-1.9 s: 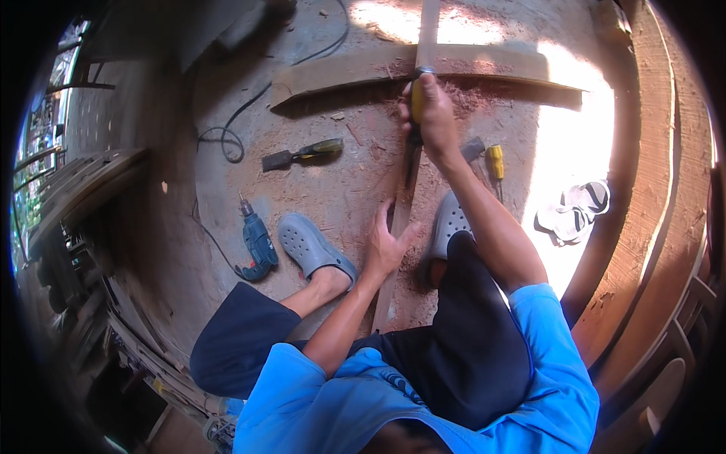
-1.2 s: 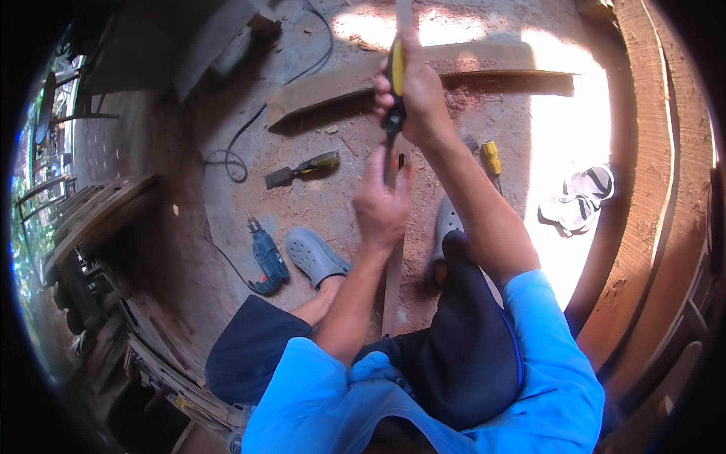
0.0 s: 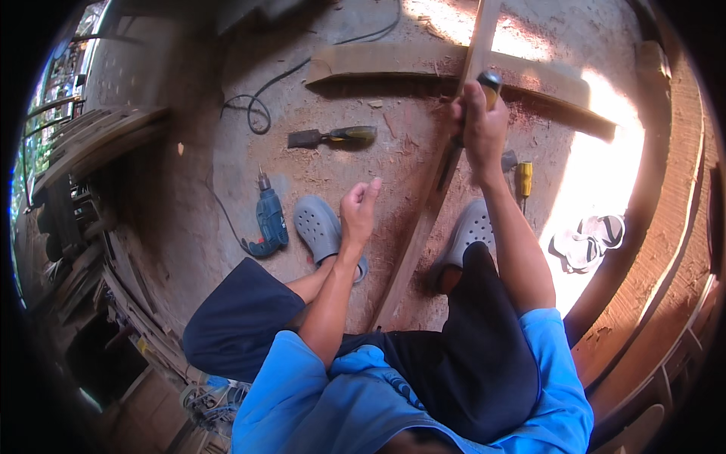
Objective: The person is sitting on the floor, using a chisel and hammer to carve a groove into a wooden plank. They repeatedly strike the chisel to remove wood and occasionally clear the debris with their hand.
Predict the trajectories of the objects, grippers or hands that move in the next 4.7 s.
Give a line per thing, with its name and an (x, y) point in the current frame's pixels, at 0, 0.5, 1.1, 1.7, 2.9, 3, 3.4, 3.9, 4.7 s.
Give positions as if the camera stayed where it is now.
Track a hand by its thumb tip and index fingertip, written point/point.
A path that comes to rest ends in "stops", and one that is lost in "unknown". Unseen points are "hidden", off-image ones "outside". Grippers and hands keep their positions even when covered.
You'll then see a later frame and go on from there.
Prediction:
narrow chisel with yellow and black handle: (463, 134) (470, 114) (542, 174) (512, 133) (510, 132) (512, 130) (525, 135) (489, 125) (496, 143)
long wooden plank with a slot: (441, 173) (441, 173) (441, 173) (449, 167) (459, 145) (462, 149) (483, 160) (453, 156) (458, 152)
left hand: (378, 183)/(377, 199) (388, 201)/(387, 210) (400, 150)/(380, 112) (422, 270)/(401, 243) (394, 228)/(399, 247) (392, 222)/(402, 244) (406, 227)/(408, 253) (397, 221)/(401, 241) (406, 224)/(404, 233)
right hand: (466, 81)/(462, 100) (515, 40)/(485, 69) (596, 130)/(565, 139) (494, 97)/(497, 102) (490, 128)/(502, 124) (492, 125)/(504, 130) (502, 128)/(511, 127) (466, 127)/(473, 123) (474, 138)/(485, 147)

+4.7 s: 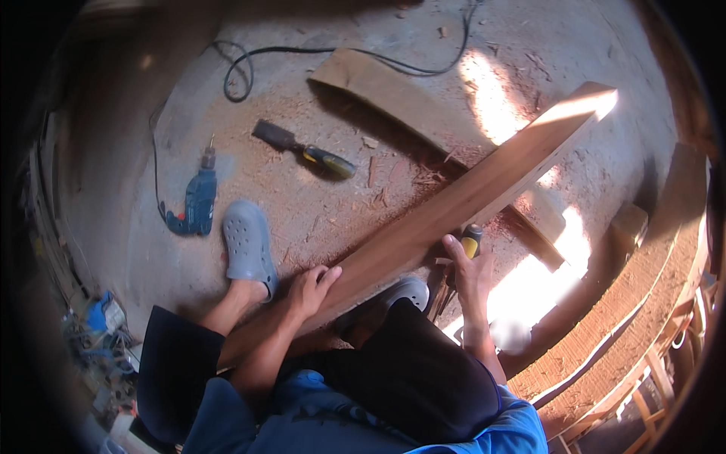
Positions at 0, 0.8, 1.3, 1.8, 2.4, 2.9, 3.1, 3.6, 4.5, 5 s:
narrow chisel with yellow and black handle: (466, 250) (440, 233) (457, 245) (470, 255) (459, 251) (485, 262) (490, 285) (428, 321) (484, 191) (508, 222)
long wooden plank with a slot: (422, 229) (373, 185) (363, 196) (375, 200) (385, 212) (401, 236) (395, 237) (381, 286) stops
small sledgehammer with wooden handle: (442, 284) (442, 284) (442, 284) (442, 284) (442, 284) (442, 284) (442, 284) (442, 284) (453, 264) (458, 270)
left hand: (339, 272)/(331, 273) (312, 280)/(293, 269) (322, 275)/(313, 240) (329, 276)/(319, 238) (336, 284)/(329, 246) (351, 296)/(345, 263) (355, 293)/(342, 262) (412, 348)/(417, 289) (517, 236)/(494, 213) (531, 271)/(512, 239)
right hand: (449, 237)/(452, 245) (421, 215)/(424, 218) (439, 236)/(440, 219) (453, 243)/(458, 232) (438, 243)/(451, 244) (473, 248)/(481, 241) (489, 275)/(494, 258) (432, 332)/(441, 295) (444, 269)/(455, 266) (449, 277)/(453, 273)

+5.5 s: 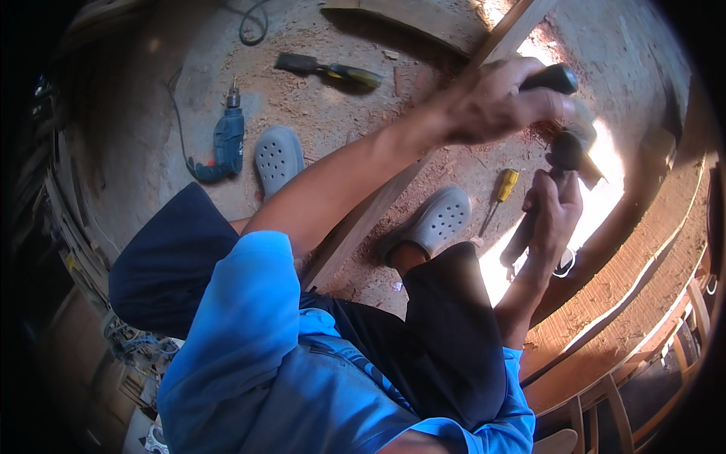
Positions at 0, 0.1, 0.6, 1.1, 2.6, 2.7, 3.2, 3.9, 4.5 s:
narrow chisel with yellow and black handle: (542, 84) (549, 80) (491, 53) (523, 80) (503, 74) (503, 77) (501, 83) (484, 101) (493, 85)
small sledgehammer with wooden handle: (557, 176) (571, 185) (568, 200) (588, 211) (635, 108) (545, 87) (618, 97) (547, 132) (542, 173)
left hand: (565, 131)/(549, 99) (566, 128)/(548, 84) (531, 82)/(510, 71) (552, 125)/(530, 101) (520, 94)/(500, 89) (524, 95)/(518, 83) (518, 102)/(501, 100) (502, 133)/(497, 121) (517, 99)/(493, 94)
right hand: (540, 171)/(544, 163) (553, 179)/(558, 165) (549, 200)/(556, 179) (561, 207)/(575, 182) (618, 76)/(617, 84) (533, 98)/(539, 96) (590, 80)/(590, 56) (530, 138)/(534, 132) (523, 173)/(525, 172)

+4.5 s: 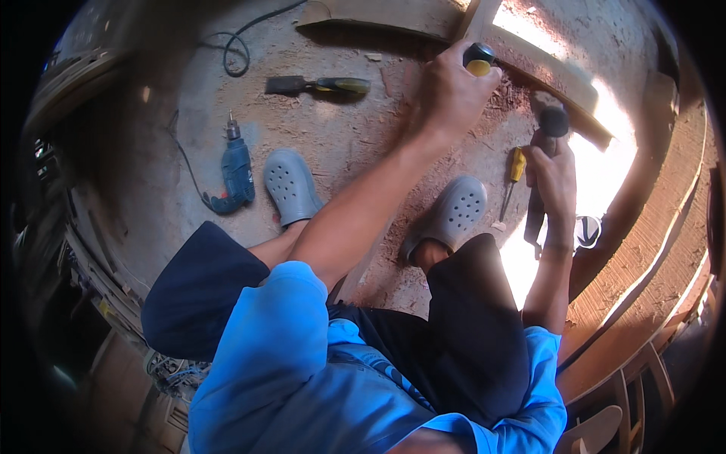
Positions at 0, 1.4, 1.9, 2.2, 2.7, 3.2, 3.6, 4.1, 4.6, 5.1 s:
narrow chisel with yellow and black handle: (476, 66) (459, 106) (478, 68) (468, 81) (348, 72) (399, 68) (445, 62) (476, 94) (488, 77) (484, 54)
small sledgehammer with wooden handle: (548, 145) (501, 183) (503, 179) (508, 183) (510, 190) (499, 182) (504, 185) (682, 196) (572, 132) (565, 155)
left hand: (504, 75)/(479, 75) (501, 102)/(477, 106) (507, 95)/(484, 97) (508, 98)/(484, 99) (399, 5)/(378, 27) (461, 17)/(435, 38) (510, 77)/(479, 78) (517, 128)/(487, 108) (515, 96)/(494, 96) (518, 79)/(496, 74)
right hand: (528, 150)/(531, 148) (488, 193)/(493, 193) (487, 192)/(491, 193) (494, 192)/(497, 192) (495, 199)/(499, 200) (484, 196)/(487, 197) (489, 198)/(491, 198) (625, 135)/(636, 102) (541, 130)/(546, 129) (539, 158)/(544, 158)

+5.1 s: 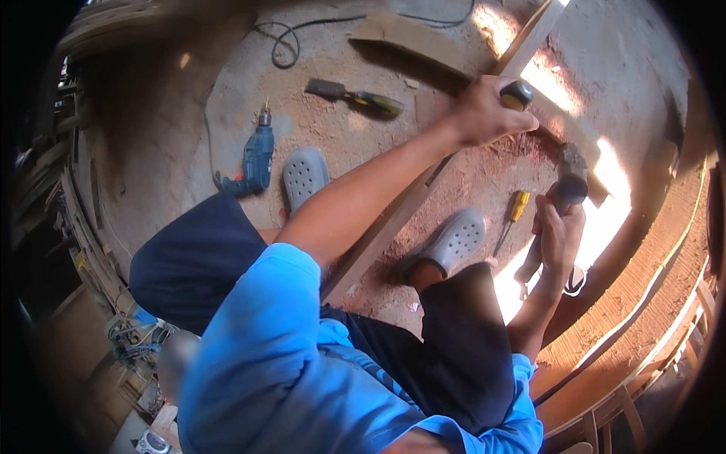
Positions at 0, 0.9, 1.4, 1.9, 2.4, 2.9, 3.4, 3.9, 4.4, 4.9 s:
narrow chisel with yellow and black handle: (512, 100) (440, 225) (506, 126) (423, 86) (455, 122) (439, 222) (436, 211) (471, 162) (486, 123) hidden
small sledgehammer with wooden handle: (564, 196) (568, 208) (543, 224) (534, 231) (533, 227) (477, 298) (466, 275) (524, 241) (544, 240) (499, 148)
left hand: (535, 125)/(518, 118) (472, 231)/(457, 224) (532, 157)/(513, 146) (478, 89)/(457, 96) (499, 149)/(482, 141) (469, 233)/(458, 225) (479, 215)/(465, 210) (502, 168)/(486, 167) (512, 149)/(492, 144) (497, 182)/(497, 162)
right hand: (541, 197)/(545, 197) (534, 206)/(544, 196) (522, 227)/(527, 222) (511, 232)/(513, 235) (509, 229)/(513, 226) (471, 276)/(482, 266) (470, 267)/(475, 245) (495, 251)/(506, 233) (517, 237)/(524, 235) (501, 178)/(507, 153)

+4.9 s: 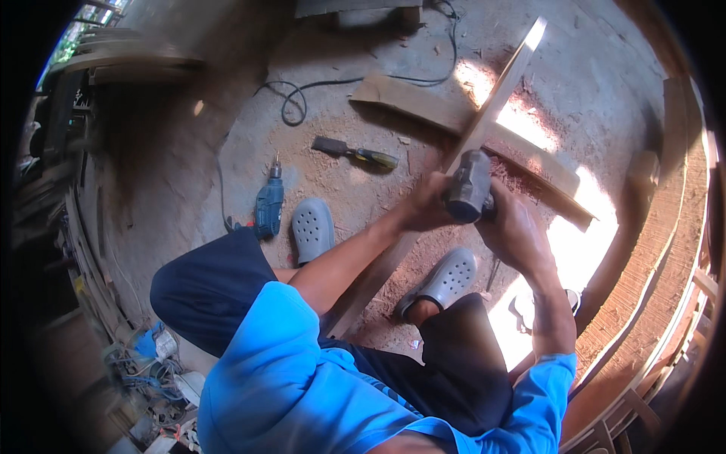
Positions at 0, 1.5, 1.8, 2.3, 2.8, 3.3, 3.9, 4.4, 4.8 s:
narrow chisel with yellow and black handle: hidden (471, 155) (472, 186) (471, 187) (470, 189) (468, 180) (478, 163) (477, 171) (476, 177)
small sledgehammer with wooden handle: (474, 191) (539, 215) (557, 216) (494, 170) (618, 226) (620, 238) (567, 215) (496, 167) (629, 205)
left hand: (476, 219)/(475, 203) (494, 179)/(479, 177) (489, 207)/(473, 199) (493, 194)/(493, 174) (497, 209)/(478, 201) (490, 199)/(476, 187) (503, 182)/(484, 177) (496, 196)/(495, 173) (500, 190)/(481, 188)
right hand: (478, 215)/(482, 193) (513, 219)/(524, 208) (529, 230)/(537, 222) (491, 192)/(497, 172) (581, 216)/(615, 174) (565, 209)/(585, 185) (534, 215)/(544, 208) (493, 190)/(497, 162) (593, 193)/(624, 141)

